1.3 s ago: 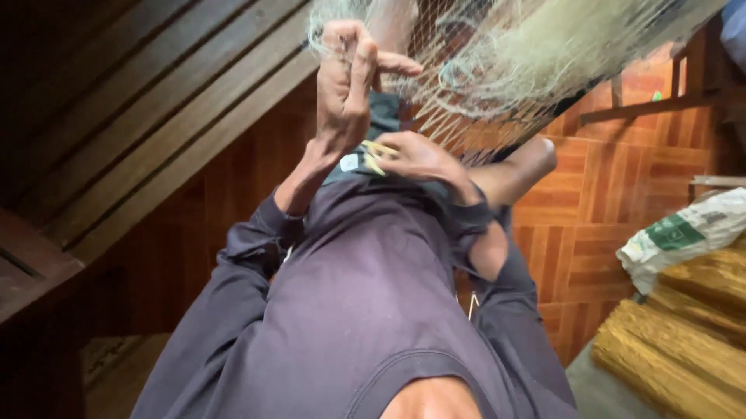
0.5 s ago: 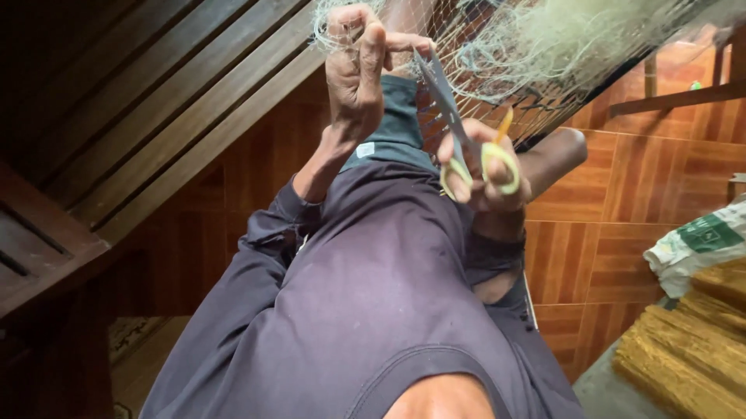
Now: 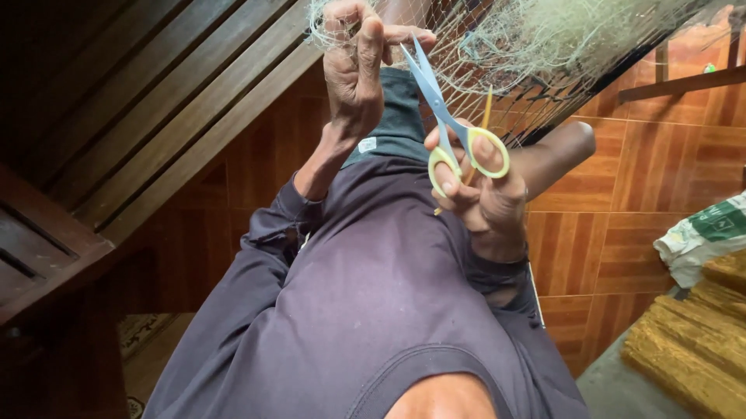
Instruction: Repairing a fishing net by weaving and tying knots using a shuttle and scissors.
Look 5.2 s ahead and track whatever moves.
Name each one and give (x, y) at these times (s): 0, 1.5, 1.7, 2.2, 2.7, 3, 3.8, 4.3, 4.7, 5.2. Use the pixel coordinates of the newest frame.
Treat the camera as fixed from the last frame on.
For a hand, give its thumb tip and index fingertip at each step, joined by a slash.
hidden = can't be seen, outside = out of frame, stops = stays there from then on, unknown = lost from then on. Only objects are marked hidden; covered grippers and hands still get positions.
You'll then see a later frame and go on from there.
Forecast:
scissors with yellow-green handles: (444, 120) (433, 110) (436, 111) (437, 125) (436, 116) (433, 114) (431, 112) (428, 115) (437, 118) (464, 120)
yellow netting shuttle: (480, 140) (468, 134) (469, 135) (485, 136) (480, 129) (478, 128) (475, 128) (473, 128) (483, 126) (501, 146)
left hand: (370, 26)/(420, 35) (383, 37)/(430, 44) (380, 35)/(419, 37) (367, 31)/(400, 27) (371, 35)/(410, 36) (370, 38)/(417, 35) (373, 39)/(392, 34) (369, 38)/(421, 38) (369, 33)/(393, 17) (365, 32)/(368, 25)
right hand: (480, 141)/(432, 144) (461, 127)/(416, 127) (468, 133)/(421, 131) (463, 156)/(427, 149) (463, 139)/(422, 137) (459, 137)/(420, 134) (456, 136)/(416, 132) (449, 136)/(415, 133) (472, 145)/(428, 142) (480, 161)/(483, 131)

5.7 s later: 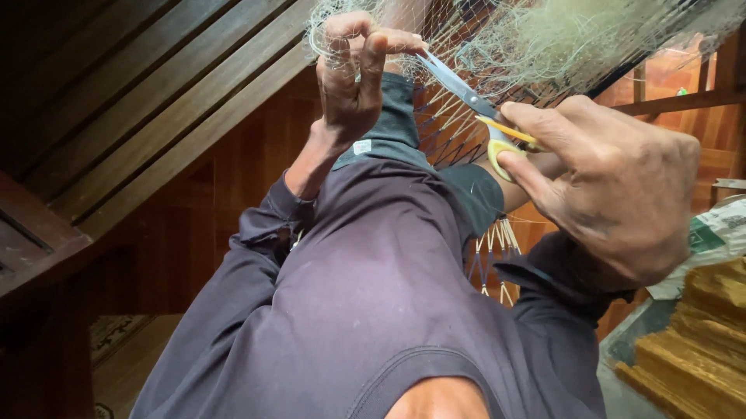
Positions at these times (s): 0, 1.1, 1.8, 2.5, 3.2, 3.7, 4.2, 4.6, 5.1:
scissors with yellow-green handles: (484, 109) (469, 107) stops
yellow netting shuttle: (511, 132) (492, 128) (486, 123) (482, 123) (488, 116) stops
right hand: (501, 139)/(505, 108) (482, 137)/(491, 107) (481, 134)/(487, 107) (476, 136)/(484, 108) (481, 135)/(491, 104) stops

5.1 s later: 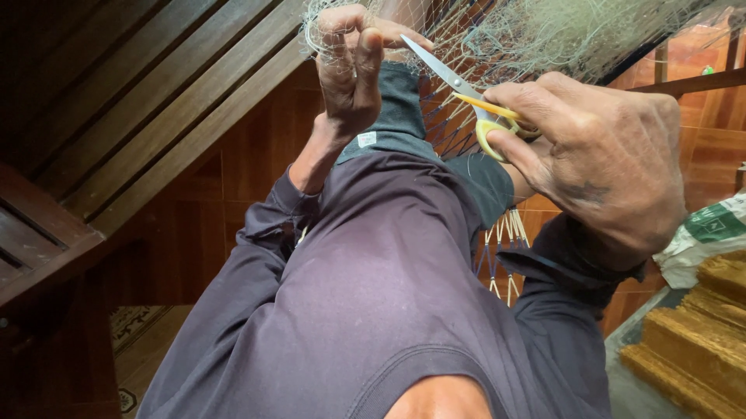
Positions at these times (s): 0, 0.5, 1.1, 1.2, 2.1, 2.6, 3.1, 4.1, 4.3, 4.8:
scissors with yellow-green handles: (470, 93) (485, 111) (427, 100) (430, 97) (434, 87) (435, 85) (401, 137) hidden hidden hidden
yellow netting shuttle: (491, 107) (520, 114) (465, 114) (468, 109) (467, 106) (468, 109) (444, 142) hidden hidden hidden
pale green fishing net: (559, 27) (569, 23) (587, 10) (591, 10) (593, 19) (593, 21) (585, 20) outside outside outside
left hand: (371, 40)/(371, 26) (362, 20)/(418, 29) outside/(372, 4) (362, 1)/(368, 4) (383, 20)/(380, 22) (384, 20)/(380, 21) outside outside outside outside
right hand: (486, 127)/(493, 93) (489, 151)/(492, 104) (446, 141)/(418, 123) (449, 136)/(420, 120) (473, 106)/(415, 109) (469, 103)/(414, 106) (430, 165)/(409, 146) (317, 53)/(324, 48) (295, 48)/(302, 44) (307, 61)/(316, 65)

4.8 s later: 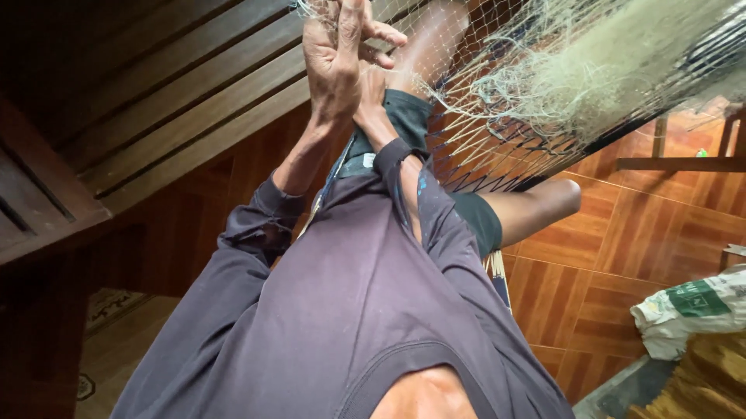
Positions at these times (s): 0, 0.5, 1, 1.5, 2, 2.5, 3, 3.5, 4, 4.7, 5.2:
yellow netting shuttle: hidden (391, 130) (478, 98) (491, 111) (495, 114) (498, 117) (492, 114) (488, 114) (488, 113) (494, 106) (491, 112)
pale green fishing net: (589, 70) (591, 59) (594, 69) (602, 75) (609, 80) (611, 82) (608, 81) (595, 92) (601, 89) (594, 90) (589, 91)
left hand: (354, 7)/(379, 20) outside/(373, 3) (377, 12)/(383, 21) (365, 9)/(376, 6) (350, 5)/(360, 0) outside (401, 24)/outside (375, 28)/(395, 33) (393, 40)/outside (390, 41)/(413, 22) (385, 43)/(423, 66)
right hand: (345, 87)/(353, 92) (365, 130)/(382, 144) (461, 102)/(461, 57) (487, 94)/(475, 84) (490, 97)/(478, 91) (491, 98)/(478, 94) (482, 99)/(469, 94) (479, 102)/(466, 96) (477, 100)/(464, 96) (477, 98)/(466, 96) (479, 125)/(464, 113)

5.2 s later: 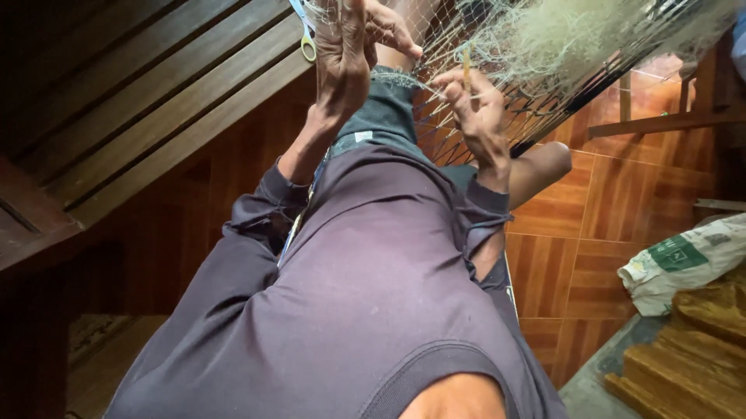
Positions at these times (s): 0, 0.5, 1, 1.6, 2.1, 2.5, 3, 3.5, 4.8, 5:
yellow netting shuttle: (466, 77) (450, 115) (480, 76) (464, 78) (456, 76) (451, 80) (452, 76) (459, 80) (464, 88) (464, 85)
pale green fishing net: (559, 38) (556, 39) (560, 38) (561, 37) (561, 35) (557, 34) (557, 33) (562, 35) (569, 19) (561, 18)
left hand: (358, 2)/(397, 29) (358, 1)/(409, 46) (365, 6)/(408, 33) (364, 1)/(386, 26) (373, 3)/(384, 14) outside/(431, 29) (384, 3)/(434, 40) (397, 11)/(453, 51) (443, 55)/(413, 44) (424, 30)/(446, 30)
right hand: (457, 89)/(440, 82) (429, 142)/(425, 132) (474, 79)/(456, 73) (444, 79)/(442, 82) (439, 81)/(436, 83) (434, 82)/(432, 85) (433, 82)/(432, 86) (442, 80)/(442, 83) (443, 92)/(445, 99) (448, 97)/(441, 101)

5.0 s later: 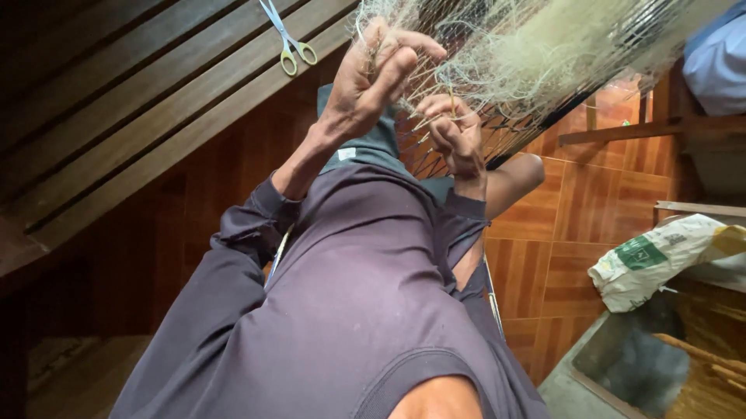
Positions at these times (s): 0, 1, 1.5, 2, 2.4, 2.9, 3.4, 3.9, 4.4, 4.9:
yellow netting shuttle: (452, 107) (500, 90) (494, 91) (495, 89) (470, 98) (534, 155) (536, 116) (485, 69) (477, 50) (467, 58)
pale green fishing net: (545, 50) (569, 64) (568, 69) (565, 64) (550, 64) (547, 69) (552, 70) (563, 64) (566, 62) (581, 64)
left hand: (418, 61)/(438, 59) (400, 39)/(411, 48) (408, 42)/(452, 60) (447, 84)/(454, 63) (438, 71)/(436, 49) (416, 46)/(453, 44) (419, 36)/(460, 40) (417, 37)/(453, 42) (414, 38)/(448, 42) (412, 40)/(442, 42)
right hand: (437, 119)/(429, 121) (485, 79)/(477, 75) (480, 79)/(471, 78) (481, 80)/(472, 81) (490, 110)/(463, 87) (541, 146)/(500, 165) (559, 136)/(527, 131) (493, 85)/(500, 77) (500, 56)/(495, 51) (492, 59)/(485, 57)

